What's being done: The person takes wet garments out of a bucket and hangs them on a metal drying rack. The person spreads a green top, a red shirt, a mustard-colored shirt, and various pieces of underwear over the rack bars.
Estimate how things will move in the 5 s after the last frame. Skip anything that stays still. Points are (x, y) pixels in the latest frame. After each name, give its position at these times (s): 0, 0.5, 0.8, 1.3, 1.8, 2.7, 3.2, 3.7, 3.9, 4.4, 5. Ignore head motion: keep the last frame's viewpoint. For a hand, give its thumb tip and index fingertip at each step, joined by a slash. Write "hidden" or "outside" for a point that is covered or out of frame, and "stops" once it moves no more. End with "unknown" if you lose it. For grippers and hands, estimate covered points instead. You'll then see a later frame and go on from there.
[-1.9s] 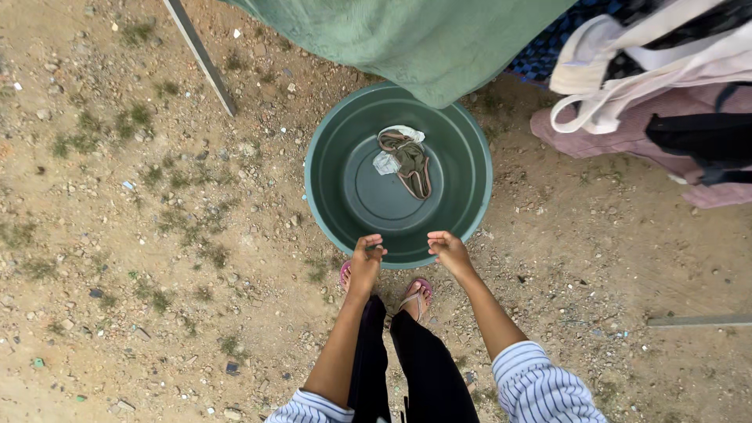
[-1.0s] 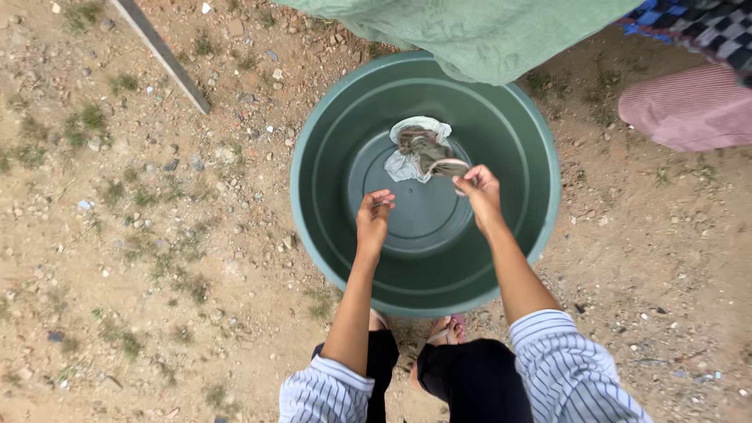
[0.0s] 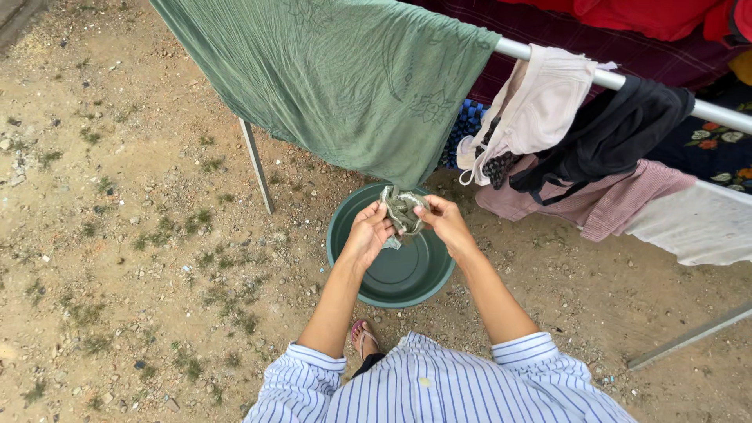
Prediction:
olive green underwear with pink trim: (403, 211) (433, 213) (438, 215) (442, 220) (452, 243) (450, 152) outside outside stops
left hand: (381, 204)/(392, 199) (397, 208)/(413, 206) (382, 201)/(400, 203) (389, 243)/(389, 213) (415, 220)/(414, 211) (352, 83)/(350, 70) outside outside (380, 135)/(381, 120) (365, 264)/(367, 261) (366, 245)/(367, 242)
right hand: (415, 207)/(412, 205) (472, 192)/(452, 186) (494, 193)/(476, 187) (495, 281)/(512, 260) (505, 247)/(528, 225) (564, 117)/(566, 104) outside outside (475, 144)/(472, 139) (407, 273)/(406, 272) (392, 245)/(394, 242)

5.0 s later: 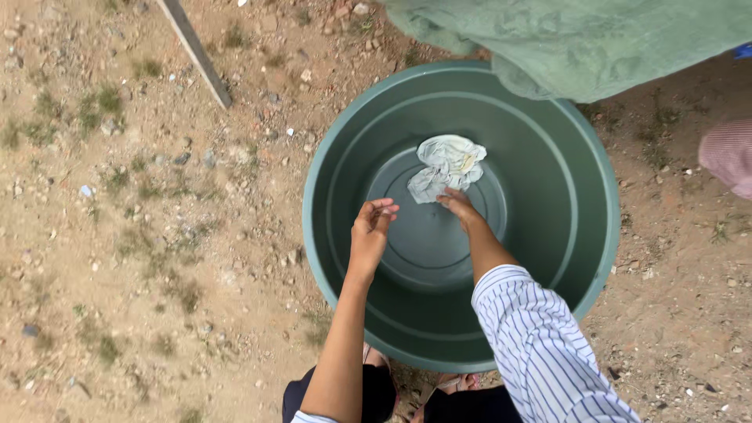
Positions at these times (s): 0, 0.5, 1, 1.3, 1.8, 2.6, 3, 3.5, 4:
pale mint underwear: (447, 167) (465, 189) hidden hidden hidden hidden hidden hidden hidden
left hand: (384, 216)/(388, 207) (457, 246)/(411, 181) unknown
right hand: (438, 195)/(442, 187) (515, 212)/(508, 156) unknown

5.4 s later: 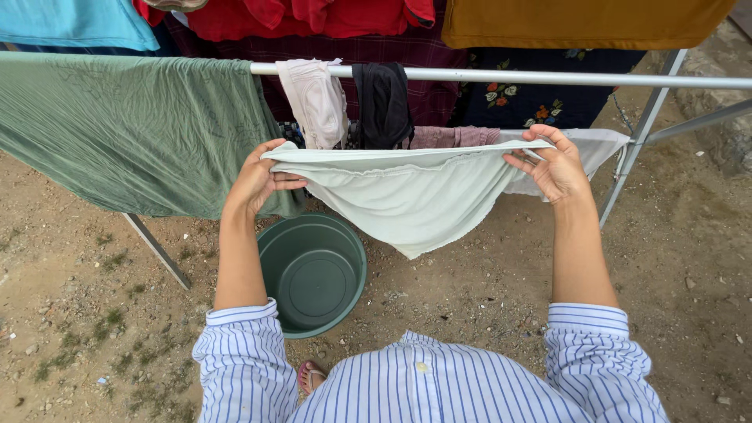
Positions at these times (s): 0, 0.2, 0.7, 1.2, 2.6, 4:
pale mint underwear: (409, 190) (419, 178) (430, 168) (412, 115) outside (426, 60)
left hand: (275, 157)/(280, 143) (331, 169)/(306, 133) (401, 86)/(401, 98) outside outside (320, 249)/(323, 234)
right hand: (527, 146)/(529, 132) (536, 115)/(539, 104) (451, 188)/(451, 160) (516, 126)/(519, 127) outside (395, 234)/(381, 219)

